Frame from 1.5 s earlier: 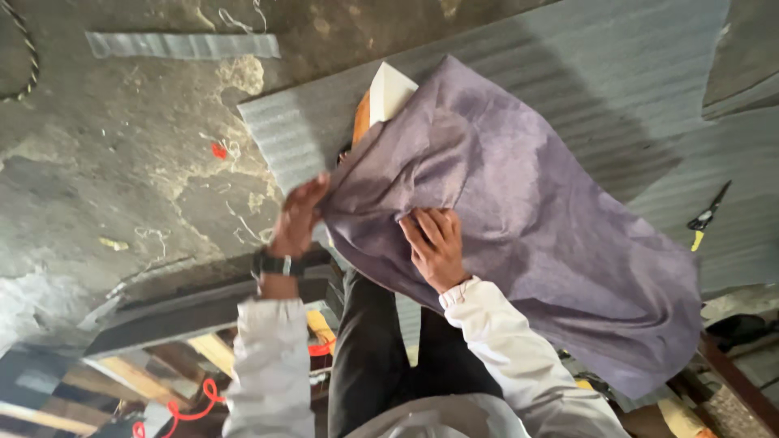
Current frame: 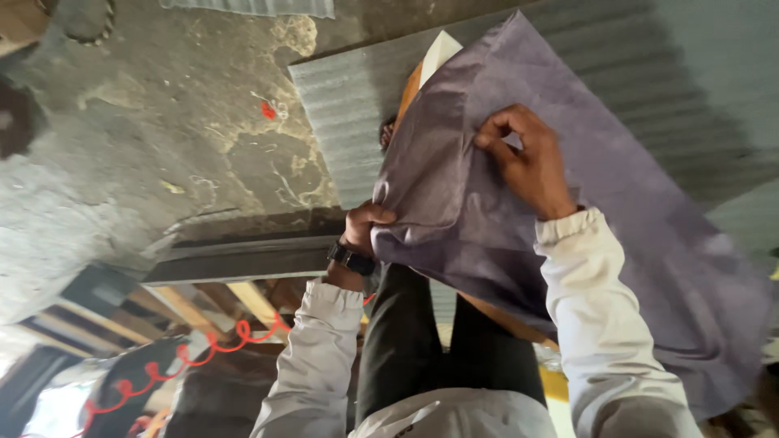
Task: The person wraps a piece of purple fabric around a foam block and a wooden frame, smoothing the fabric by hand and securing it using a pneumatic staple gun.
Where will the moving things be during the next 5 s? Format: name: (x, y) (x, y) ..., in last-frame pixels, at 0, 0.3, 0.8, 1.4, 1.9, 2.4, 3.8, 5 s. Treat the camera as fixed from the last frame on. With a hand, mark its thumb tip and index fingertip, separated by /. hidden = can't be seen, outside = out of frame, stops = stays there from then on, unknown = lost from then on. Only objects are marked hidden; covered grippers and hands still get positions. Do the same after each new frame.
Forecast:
purple fabric cover: (536, 219) (528, 203) (530, 206) (548, 208) (583, 257) (567, 272) (495, 218) (510, 158)
left hand: (386, 217)/(408, 195) (395, 213)/(409, 193) (395, 222)/(408, 199) (389, 221)/(400, 215) (386, 274)/(396, 264) (479, 359)/(488, 317) (451, 126)/(442, 122) (423, 140)/(397, 134)
right hand: (480, 138)/(487, 135) (471, 136)/(478, 133) (475, 156)/(481, 155) (493, 157)/(496, 161) (454, 303)/(451, 290) (460, 288)/(445, 260) (486, 132)/(473, 119) (476, 187)/(468, 150)

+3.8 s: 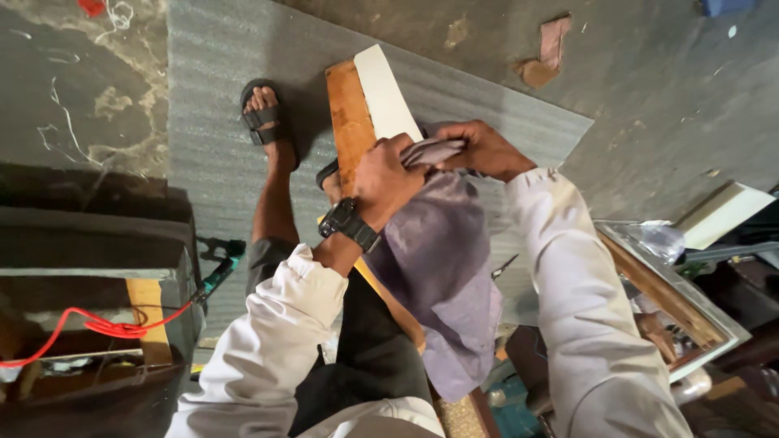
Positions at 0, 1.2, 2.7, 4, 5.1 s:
purple fabric cover: (441, 255) (474, 208) (464, 210) (480, 192) (409, 207)
left hand: (426, 160)/(413, 151) (388, 162)/(355, 144) (401, 229)/(417, 207) (379, 218)/(379, 211) (327, 159)/(322, 181)
right hand: (441, 173)/(431, 156) (448, 229)/(459, 197) (395, 91)/(396, 101) (407, 181)/(417, 126) (396, 202)/(415, 112)

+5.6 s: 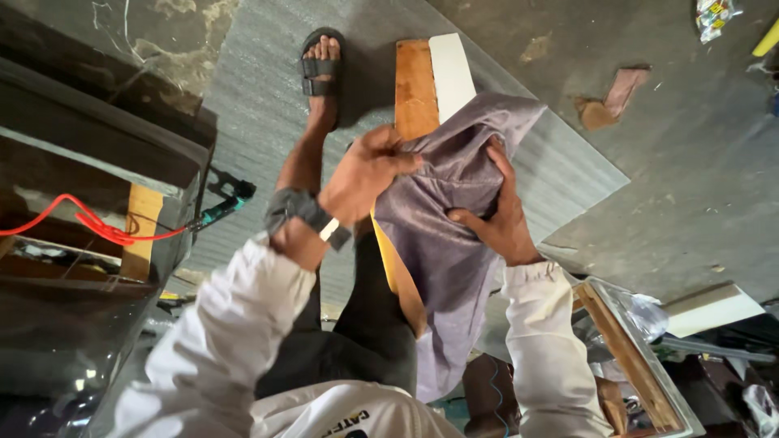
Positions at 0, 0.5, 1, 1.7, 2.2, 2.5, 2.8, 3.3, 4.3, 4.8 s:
purple fabric cover: (453, 225) (448, 222) (454, 220) (445, 209) (444, 211) (450, 200) (519, 206) (538, 222) (518, 216) (508, 226)
left hand: (417, 167)/(421, 145) (423, 166)/(398, 172) (389, 168)/(378, 179) (366, 161)/(370, 165) (353, 169)/(359, 182) (359, 166)/(361, 176) (443, 194)/(462, 162) (493, 235)/(517, 204) (483, 260)/(501, 236) (486, 280)/(505, 263)
right hand: (448, 215)/(493, 146) (451, 214)/(494, 145) (451, 216)/(488, 145) (456, 58)/(466, 83) (409, 68)/(439, 90) (492, 142)/(499, 148) (520, 189)/(525, 191) (514, 194)/(519, 190) (477, 40)/(486, 68) (465, 34)/(469, 55)

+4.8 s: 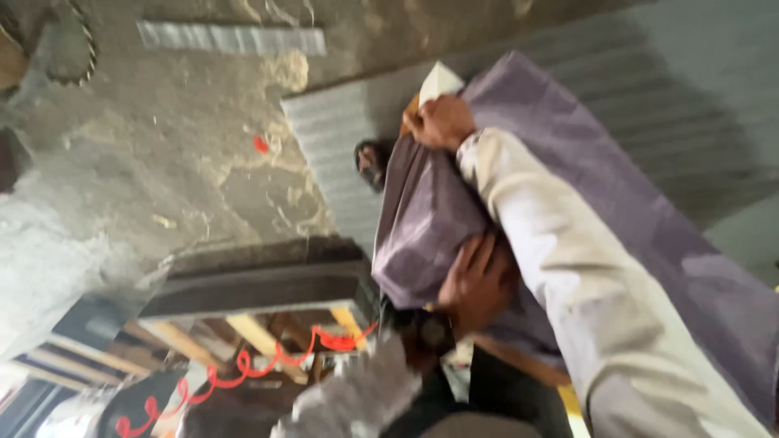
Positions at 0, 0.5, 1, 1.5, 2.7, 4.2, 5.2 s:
purple fabric cover: (536, 225) (518, 226) (514, 226) (478, 231) (427, 210) (457, 231) (440, 186)
left hand: (514, 291)/(520, 267) (464, 265)/(460, 264) (489, 267)/(475, 268) (378, 229)/(388, 242) (370, 182)/(374, 181) (381, 212)/(382, 216) (402, 189)/(399, 186)
right hand: (407, 120)/(429, 123) (407, 108)/(421, 113) (405, 110)/(422, 118) (409, 244)/(403, 220) (417, 93)/(414, 82) (402, 121)/(408, 112) (426, 244)/(408, 216)

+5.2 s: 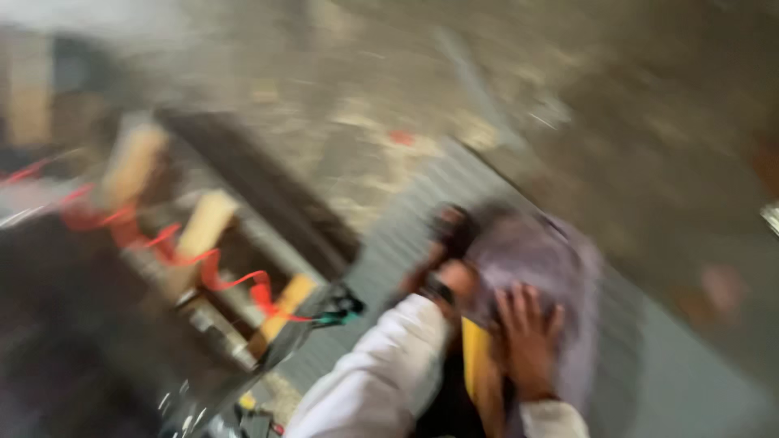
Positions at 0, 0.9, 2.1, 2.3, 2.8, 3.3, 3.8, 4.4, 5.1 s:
purple fabric cover: (536, 298) outside outside outside outside outside outside outside outside
left hand: (490, 270)/(489, 266) outside/(589, 433) outside outside outside outside outside outside outside
right hand: (496, 330)/(505, 298) outside outside outside outside outside outside outside outside

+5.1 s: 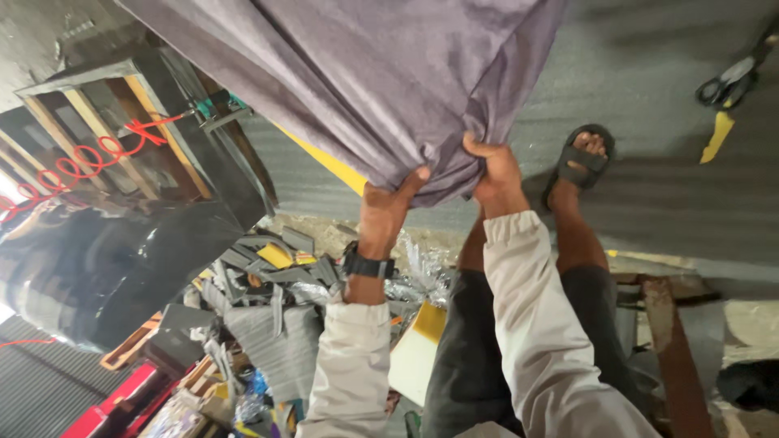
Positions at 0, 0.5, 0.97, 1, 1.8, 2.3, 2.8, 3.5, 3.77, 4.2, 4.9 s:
purple fabric cover: (377, 73) (366, 73) (378, 94) (372, 92) (368, 57) outside (554, 49) (540, 98) (523, 91) (561, 93) (614, 69)
left hand: (429, 173)/(414, 154) (396, 181)/(379, 186) (411, 185)/(396, 171) (405, 188)/(393, 173) (399, 195)/(392, 193) (436, 229)/(432, 221) (563, 160)/(621, 122) (603, 35)/(599, 15) (579, 70)/(577, 57) (559, 109)/(577, 140) (611, 109)/(627, 112)
right hand: (466, 132)/(462, 112) (440, 147)/(439, 127) (464, 132)/(456, 120) (460, 133)/(454, 120) (463, 159)/(442, 155) (518, 175)/(503, 162) (516, 188)/(506, 182) (576, 165)/(560, 161) (545, 157)/(541, 151) (575, 151)/(599, 143) (559, 165)/(580, 154)

